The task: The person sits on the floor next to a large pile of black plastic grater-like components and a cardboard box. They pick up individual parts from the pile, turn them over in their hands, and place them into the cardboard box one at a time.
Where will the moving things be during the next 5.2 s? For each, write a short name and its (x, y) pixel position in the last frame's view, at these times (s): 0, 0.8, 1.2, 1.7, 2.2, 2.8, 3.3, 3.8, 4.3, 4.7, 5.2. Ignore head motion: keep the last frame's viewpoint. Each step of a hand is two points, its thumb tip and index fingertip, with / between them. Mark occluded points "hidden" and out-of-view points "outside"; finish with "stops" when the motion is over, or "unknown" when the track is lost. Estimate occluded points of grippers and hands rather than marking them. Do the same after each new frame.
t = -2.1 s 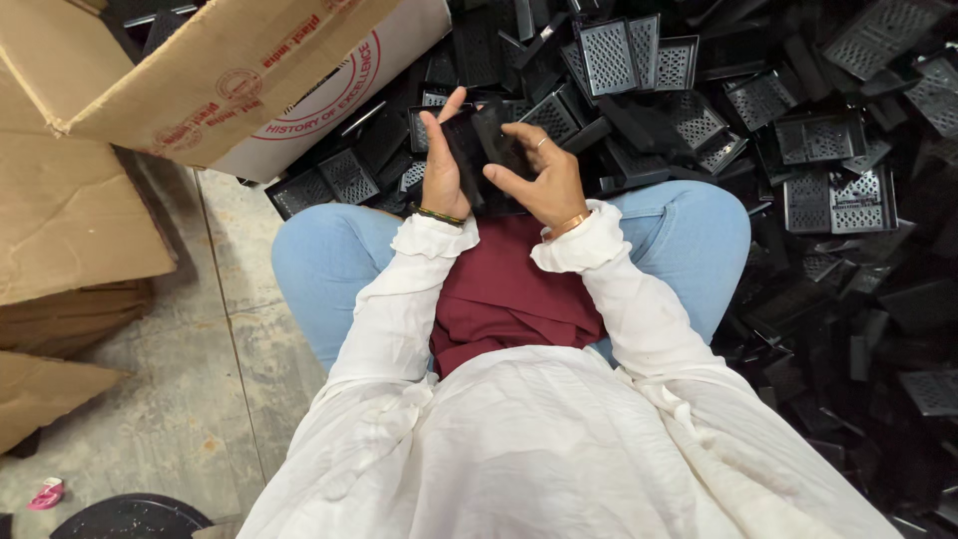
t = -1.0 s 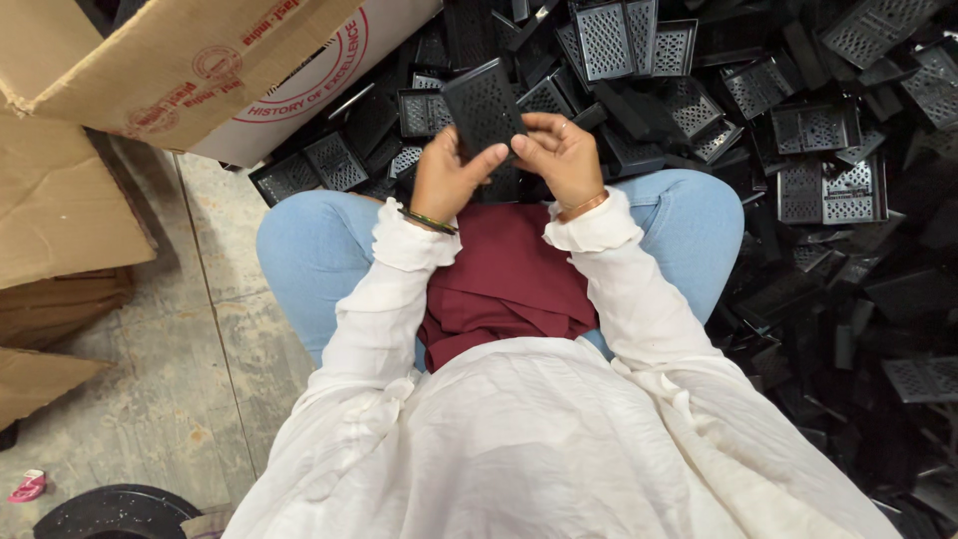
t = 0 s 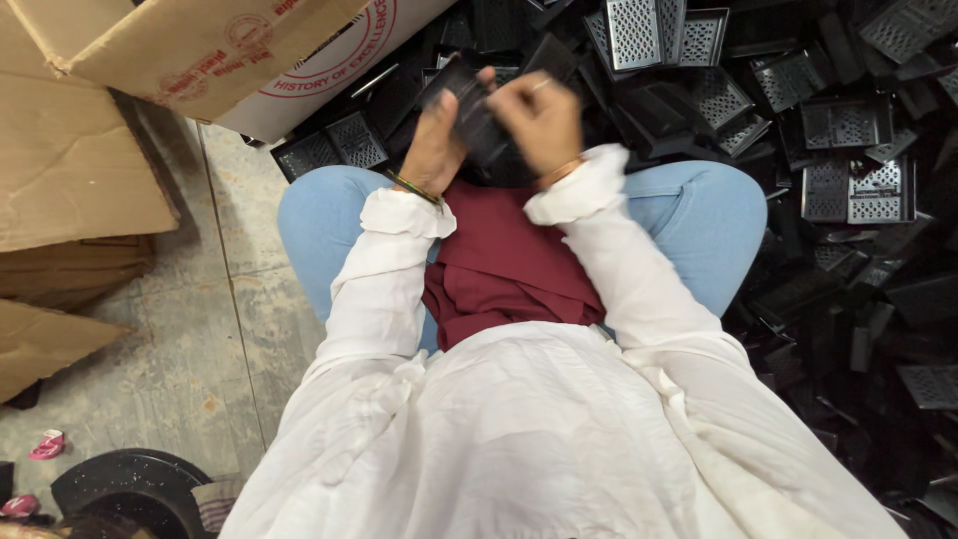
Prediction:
black perforated plastic case half: (461, 105) (475, 106) (451, 125) (461, 128) (457, 125) (463, 131) (453, 137) (489, 97) hidden hidden hidden
black perforated plastic case half: (542, 67) (495, 121) (473, 118) (471, 121) (470, 124) (471, 128) (458, 137) (492, 97) hidden hidden hidden
left hand: (439, 91)/(451, 58) (480, 98)/(478, 109) (394, 77)/(452, 69) (411, 80)/(466, 74) (392, 84)/(445, 67) (423, 90)/(462, 75) (444, 100)/(450, 84) (494, 135)/(488, 122) outside (571, 97)/(545, 19) (399, 56)/(445, 48)
right hand: (499, 96)/(504, 92) (489, 112)/(504, 79) (466, 148)/(478, 106) (464, 156)/(475, 111) (459, 157)/(471, 113) (462, 159)/(472, 115) (449, 155)/(459, 116) (518, 121)/(519, 104) (566, 91)/(595, 60) (580, 84)/(594, 36) (521, 92)/(534, 57)

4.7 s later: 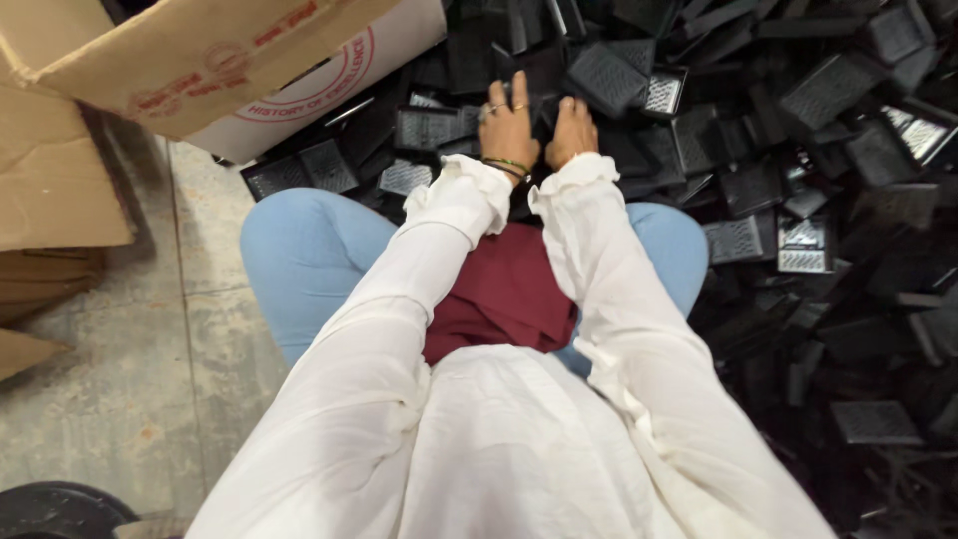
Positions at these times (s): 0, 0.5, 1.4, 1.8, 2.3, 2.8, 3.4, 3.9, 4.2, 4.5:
black perforated plastic case half: hidden (433, 145) (459, 157) (444, 145) hidden hidden hidden hidden hidden hidden
black perforated plastic case half: hidden (501, 112) (468, 158) (447, 145) hidden hidden hidden hidden hidden hidden
black perforated plastic case half: hidden hidden hidden hidden hidden hidden (435, 145) (440, 162) (447, 161) (455, 147)
black perforated plastic case half: hidden hidden hidden hidden hidden hidden (474, 146) (457, 165) (457, 162) (461, 147)
left hand: (538, 141)/(516, 70) (377, 92)/(421, 88) (435, 130)/(456, 110) (413, 107)/(432, 82) (378, 12)/(375, 29) (540, 102)/(526, 53) (451, 176)/(433, 111) (410, 128)/(435, 121) (417, 131)/(447, 122) (448, 137)/(451, 118)
right hand: (547, 129)/(559, 88) (491, 133)/(503, 102) (452, 186)/(465, 144) (487, 163)/(471, 150) (561, 81)/(585, 51) (570, 97)/(586, 92) (483, 153)/(487, 112) (455, 182)/(466, 147) stops

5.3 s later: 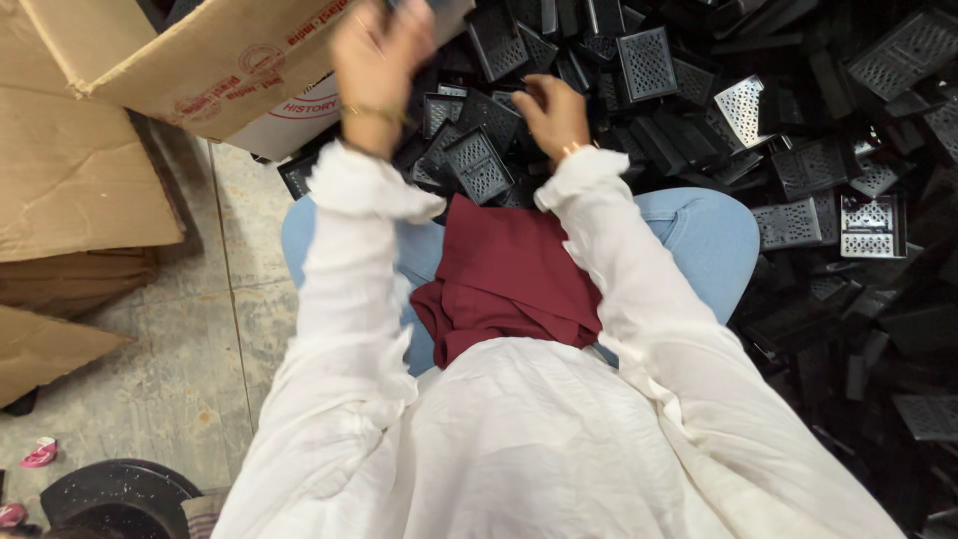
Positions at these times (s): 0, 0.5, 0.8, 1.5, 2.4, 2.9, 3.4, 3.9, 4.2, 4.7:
black perforated plastic case half: (477, 166) (489, 163) (462, 136) (464, 115) (481, 135) (486, 133) hidden hidden hidden hidden
black perforated plastic case half: hidden hidden (524, 145) (521, 172) (493, 132) (489, 134) hidden hidden hidden hidden
left hand: (418, 15)/(417, 40) (492, 172)/(450, 143) (452, 112)/(450, 113) (433, 79)/(448, 57) (443, 102)/(480, 95) (478, 104)/(483, 94) outside (464, 115)/(456, 111) (436, 103)/(424, 88) (419, 91)/(470, 89)
right hand: (509, 94)/(521, 74) (540, 117)/(542, 102) (531, 170)/(541, 141) (522, 187)/(544, 162) (483, 164)/(495, 126) (513, 150)/(513, 132) (549, 143)/(552, 85) (483, 181)/(490, 154) (567, 73)/(589, 46) (562, 127)/(588, 98)

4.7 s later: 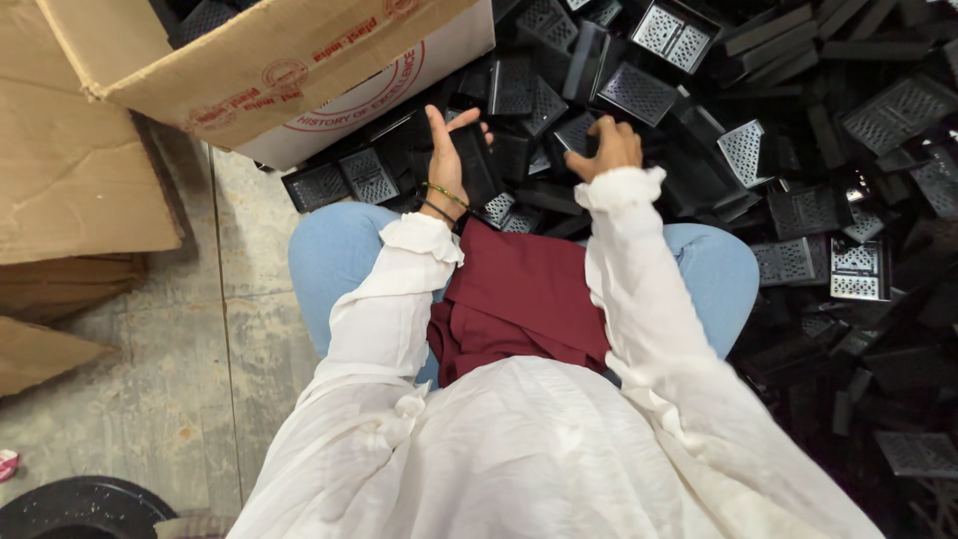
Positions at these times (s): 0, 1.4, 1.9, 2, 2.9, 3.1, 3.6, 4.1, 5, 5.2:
black perforated plastic case half: (473, 162) (514, 127) hidden hidden hidden hidden hidden hidden hidden hidden
black perforated plastic case half: (578, 139) (517, 128) hidden hidden hidden hidden hidden hidden hidden hidden
black perforated plastic case half: hidden hidden (507, 86) (504, 87) (461, 154) (459, 164) (478, 169) (479, 170) hidden hidden
black perforated plastic case half: hidden hidden (587, 110) (600, 115) (497, 158) (486, 166) (488, 166) (485, 170) hidden hidden
left hand: (429, 110)/(479, 110) (510, 172)/(506, 155) (468, 35)/(466, 42) (502, 63)/(479, 60) (471, 157)/(463, 113) (421, 128)/(457, 108) (438, 130)/(480, 116) (477, 138)/(477, 110) outside (478, 134)/(469, 114)
right hand: (567, 153)/(593, 127) (545, 153)/(540, 142) (587, 120)/(591, 93) (596, 129)/(600, 105) (487, 189)/(501, 154) (482, 195)/(496, 160) (483, 199)/(495, 164) (496, 185)/(505, 150) (537, 128)/(577, 106) (544, 139)/(577, 116)

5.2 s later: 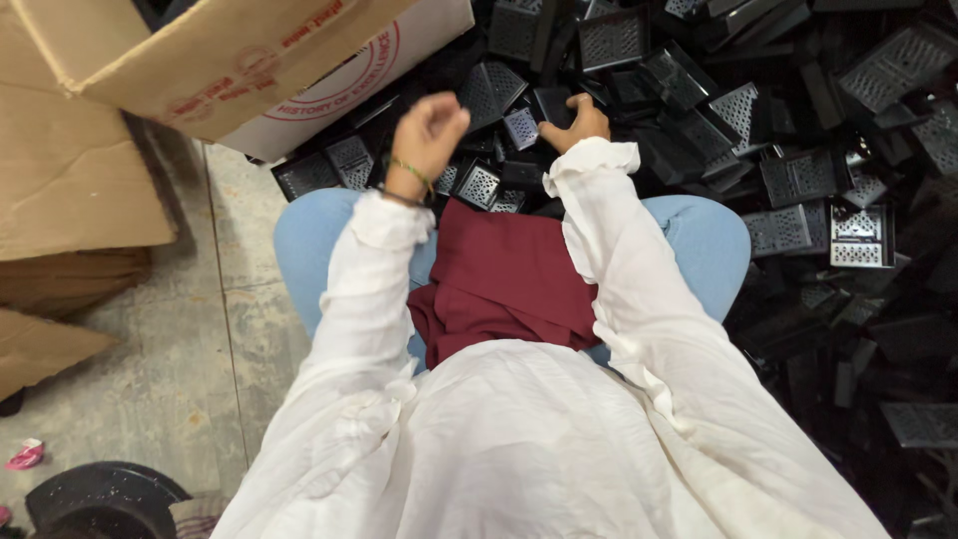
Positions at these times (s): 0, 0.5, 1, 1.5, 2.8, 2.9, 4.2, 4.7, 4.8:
black perforated plastic case half: hidden (436, 139) (453, 150) (463, 159) (467, 136) (468, 143) hidden hidden hidden
black perforated plastic case half: hidden hidden hidden (639, 19) (493, 123) (480, 139) hidden hidden hidden
black perforated plastic case half: hidden hidden hidden hidden hidden hidden (419, 109) (462, 119) (458, 119)
left hand: (466, 116)/(456, 96) (412, 107)/(430, 76) (446, 114)/(444, 102) (458, 123)/(459, 116) (427, 97)/(475, 89) (409, 94)/(472, 82) (375, 77)/(389, 73) (433, 78)/(461, 79) (416, 83)/(450, 71)
right hand: (534, 119)/(568, 93) (482, 153)/(482, 150) (599, 95)/(621, 30) (627, 20)/(667, 7) (486, 157)/(506, 115) (475, 173)/(489, 133) (448, 35)/outside (458, 139)/(479, 88) (460, 148)/(479, 104)

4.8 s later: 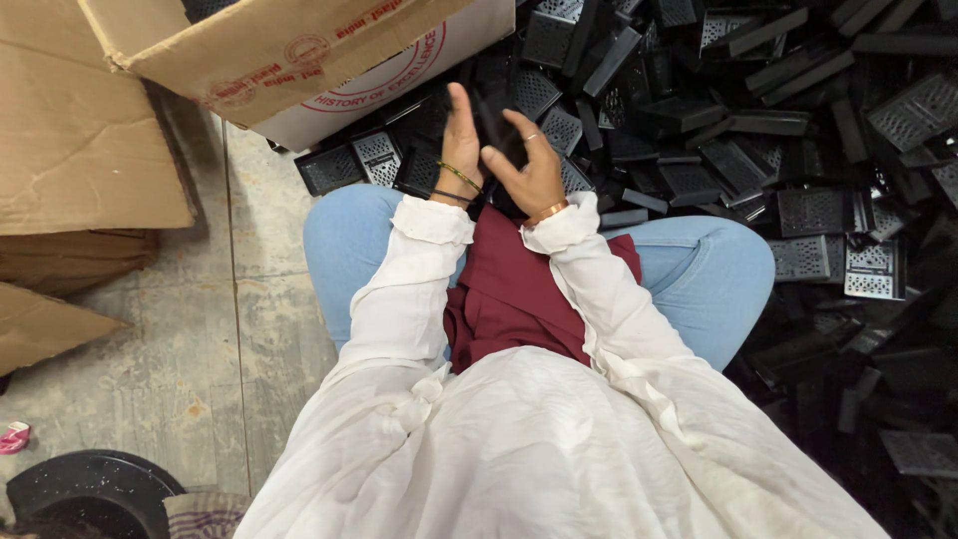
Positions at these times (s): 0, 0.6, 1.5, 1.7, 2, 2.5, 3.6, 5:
black perforated plastic case half: hidden hidden (488, 137) (488, 137) (510, 143) (465, 124) (486, 142) hidden
black perforated plastic case half: hidden hidden hidden hidden hidden (532, 85) (498, 137) hidden
left hand: (448, 84)/(479, 75) (472, 103)/(501, 90) unknown
right hand: (486, 152)/(509, 110) (493, 159)/(514, 119) (548, 112)/(575, 93) (517, 138)/(566, 98) (540, 163)/(567, 118) (503, 109)/(521, 55) (500, 178)/(512, 134) (590, 138)/(601, 115)

